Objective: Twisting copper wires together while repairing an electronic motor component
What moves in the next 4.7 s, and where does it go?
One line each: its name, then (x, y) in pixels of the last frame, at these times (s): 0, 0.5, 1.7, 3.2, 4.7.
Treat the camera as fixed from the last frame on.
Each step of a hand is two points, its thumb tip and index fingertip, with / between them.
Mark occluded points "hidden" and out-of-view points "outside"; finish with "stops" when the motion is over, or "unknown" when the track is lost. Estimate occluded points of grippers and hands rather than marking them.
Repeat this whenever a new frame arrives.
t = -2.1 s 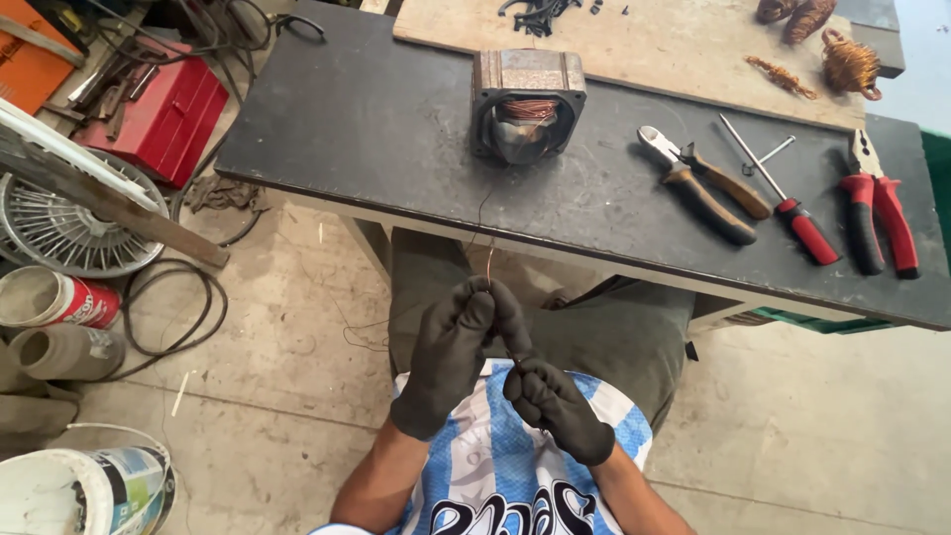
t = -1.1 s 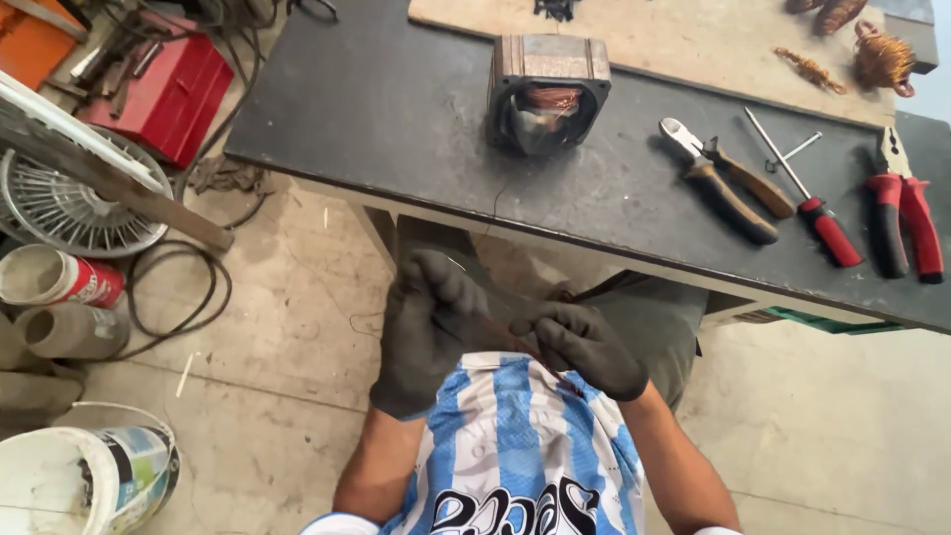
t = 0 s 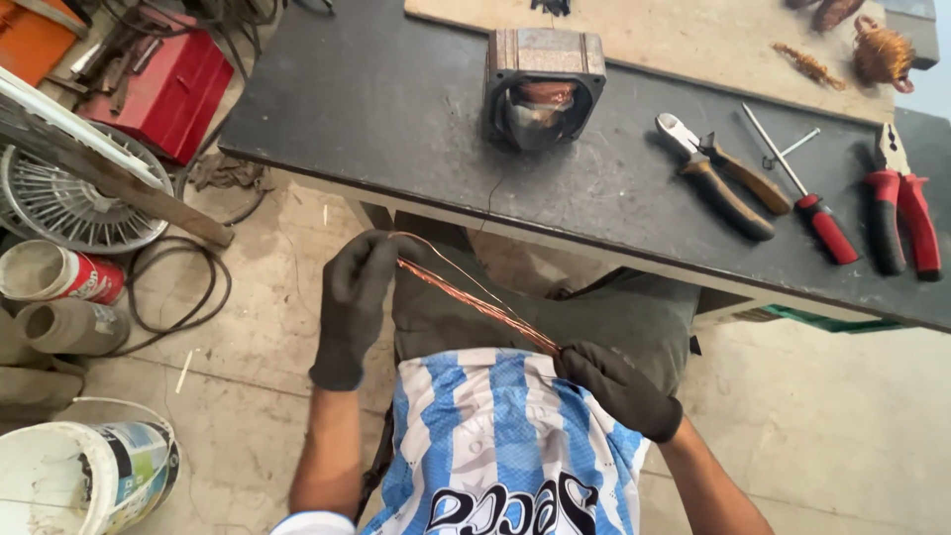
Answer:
bundle of copper wires: (483, 306) (469, 317) (525, 319) (521, 329) (503, 334)
left hand: (390, 240)/(403, 243) (519, 328)/(511, 331) (455, 306)/(469, 296) (426, 331)/(421, 315) (550, 341)/(531, 350)
right hand: (570, 350)/(557, 379) (550, 356)/(543, 370) (604, 363)/(610, 387) (625, 348)/(603, 351) (591, 333)/(578, 328)

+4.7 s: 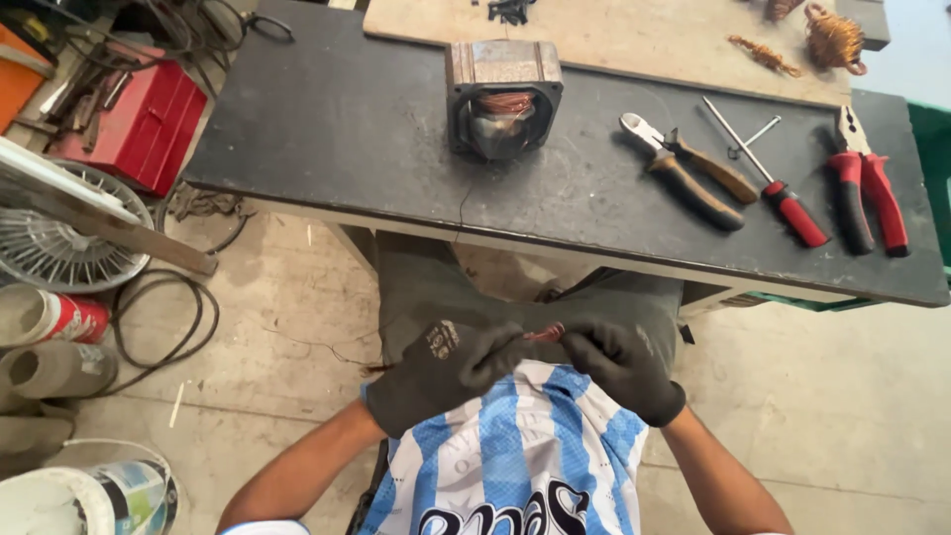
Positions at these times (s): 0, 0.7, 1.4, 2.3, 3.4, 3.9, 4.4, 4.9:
bundle of copper wires: (483, 349) (457, 353) (557, 345) (566, 371) (545, 365) (537, 368) (581, 322) (613, 291)
left hand: (528, 356)/(512, 365) (520, 349)/(503, 342) (537, 363)/(537, 366) (536, 352)/(535, 346) (522, 324)/(542, 300) (508, 308)/(537, 299) (511, 371)/(506, 343) (545, 401)/(547, 394)
right hand: (572, 342)/(558, 338) (613, 331)/(615, 317) (646, 297)/(609, 312) (591, 392)/(572, 375) (553, 363)/(530, 369) (541, 369)/(519, 379) (593, 314)/(568, 319) (632, 275)/(604, 280)

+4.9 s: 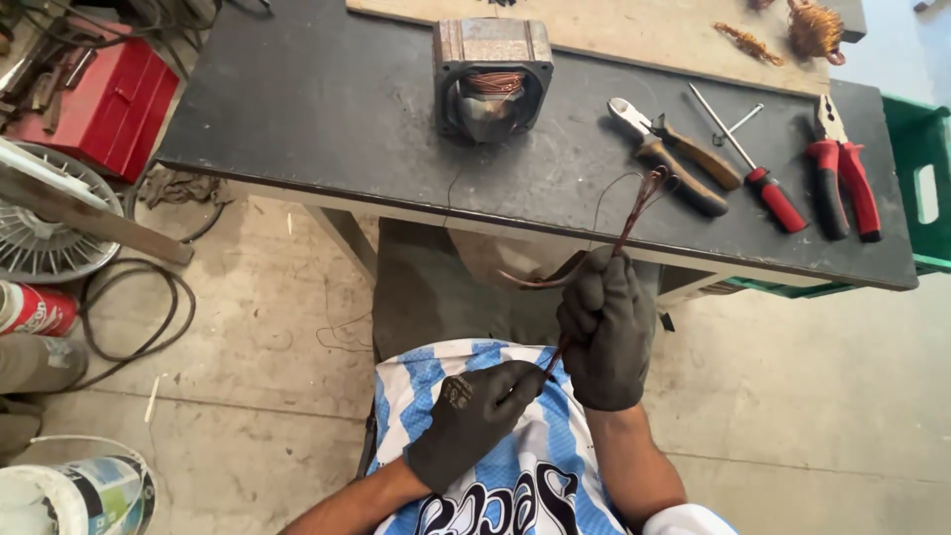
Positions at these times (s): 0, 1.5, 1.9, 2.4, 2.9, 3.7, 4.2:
bundle of copper wires: (602, 275) (546, 342) (550, 346) (529, 365) (532, 360) (543, 359) (559, 385)
left hand: (534, 385)/(536, 379) (523, 346)/(464, 270) (424, 363)/(433, 349) (494, 403)/(485, 302) (488, 361)/(477, 344) (513, 382)/(494, 328) (508, 348)/(511, 333)
right hand: (622, 259)/(594, 264) (555, 337)/(533, 351) (560, 347)/(539, 361) (523, 371)/(505, 363) (550, 383)/(535, 358) (524, 351)/(550, 380) (525, 342)/(531, 373)

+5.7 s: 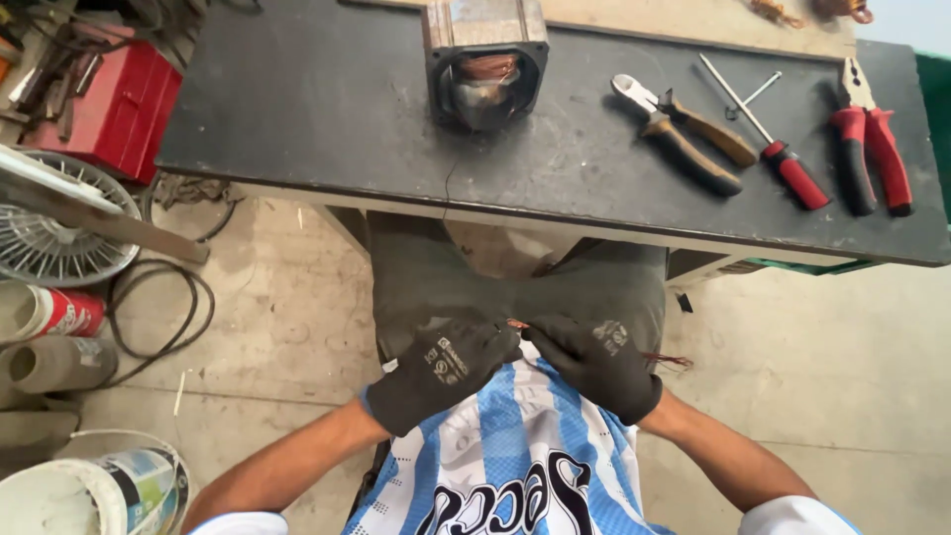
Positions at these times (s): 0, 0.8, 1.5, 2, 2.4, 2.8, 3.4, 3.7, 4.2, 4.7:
bundle of copper wires: (599, 343) (600, 350) (592, 367) (597, 366) (601, 361) (619, 368) (623, 368) (600, 377) (621, 374) (618, 365)
left hand: (519, 340)/(497, 348) (507, 344)/(514, 338) (518, 339)/(512, 344) (530, 338)/(513, 338) (513, 353)/(508, 358) (516, 356)/(515, 357) (530, 378)/(522, 364) (529, 349)/(516, 353) (518, 363)/(515, 360) (510, 383)/(513, 370)
right hand: (532, 347)/(530, 343) (540, 345)/(530, 347) (536, 379)/(533, 381) (537, 381)/(529, 381) (558, 366)/(545, 355) (543, 389)/(538, 377) (550, 373)/(544, 357) (542, 398)/(532, 383) (542, 390)/(546, 374) (545, 378)/(545, 361)

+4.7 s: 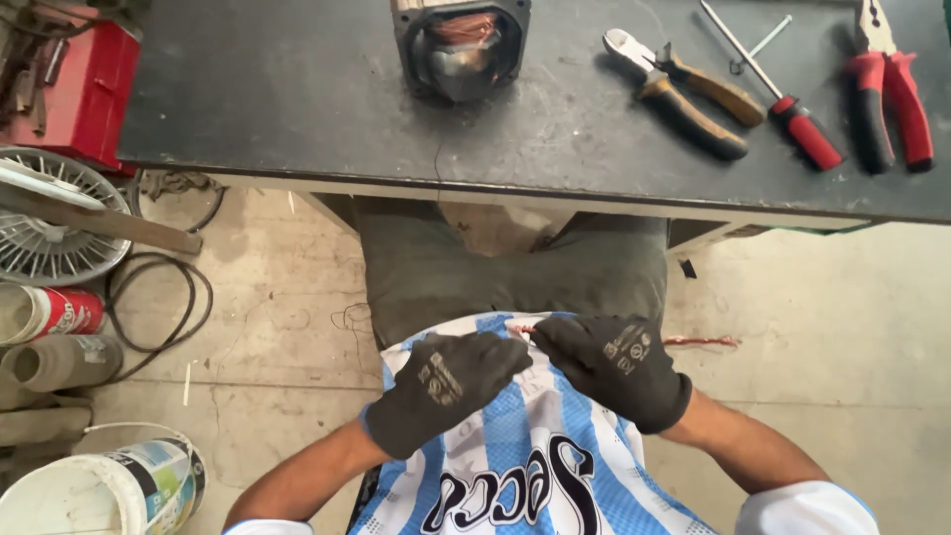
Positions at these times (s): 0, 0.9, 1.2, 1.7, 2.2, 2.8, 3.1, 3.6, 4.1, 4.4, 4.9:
bundle of copper wires: (624, 337) (605, 332) (616, 338) (602, 337) (588, 375) (600, 344) (577, 383) (585, 326) (566, 333) (565, 330) (570, 323)
left hand: (512, 360)/(514, 347) (514, 346)/(518, 336) (511, 343)/(501, 336) (514, 347)/(512, 337) (534, 365)/(517, 364) (521, 338)/(519, 324) (531, 362)/(519, 344) (520, 327)/(522, 321) (519, 335)/(520, 322) (516, 326)/(522, 318) (516, 317)/(527, 313)
right hand: (548, 353)/(547, 335) (550, 343)/(537, 319) (545, 364)/(535, 341) (539, 345)/(528, 326) (563, 359)/(534, 379) (544, 348)/(531, 310) (551, 349)/(549, 385) (533, 330)/(528, 307) (534, 333)/(530, 335) (532, 329)/(532, 329) (541, 329)/(533, 330)

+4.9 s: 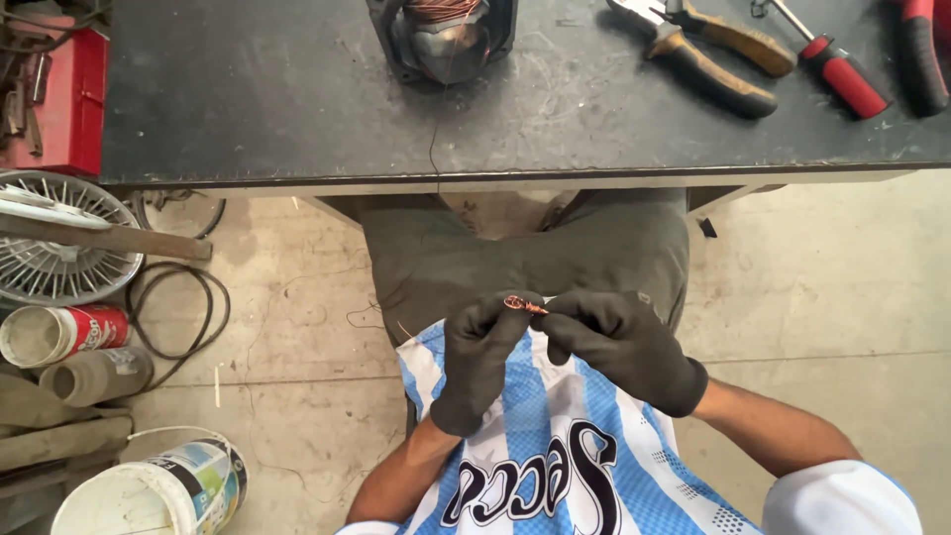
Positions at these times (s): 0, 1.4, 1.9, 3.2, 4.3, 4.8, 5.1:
bundle of copper wires: (580, 315) (646, 307) (636, 312) (633, 309) (891, 238) (814, 211) (671, 260)
left hand: (523, 311)/(534, 306) (542, 341)/(537, 332) (527, 317)/(536, 309) (522, 334)/(523, 319) (365, 349)/(367, 342) (337, 389)/(324, 339) (468, 346)/(468, 290)
right hand: (549, 324)/(540, 325) (558, 334)/(556, 316) (557, 346)/(555, 333) (557, 332)/(548, 313) (819, 220)/(817, 206) (851, 185)/(812, 188) (680, 243)/(651, 246)

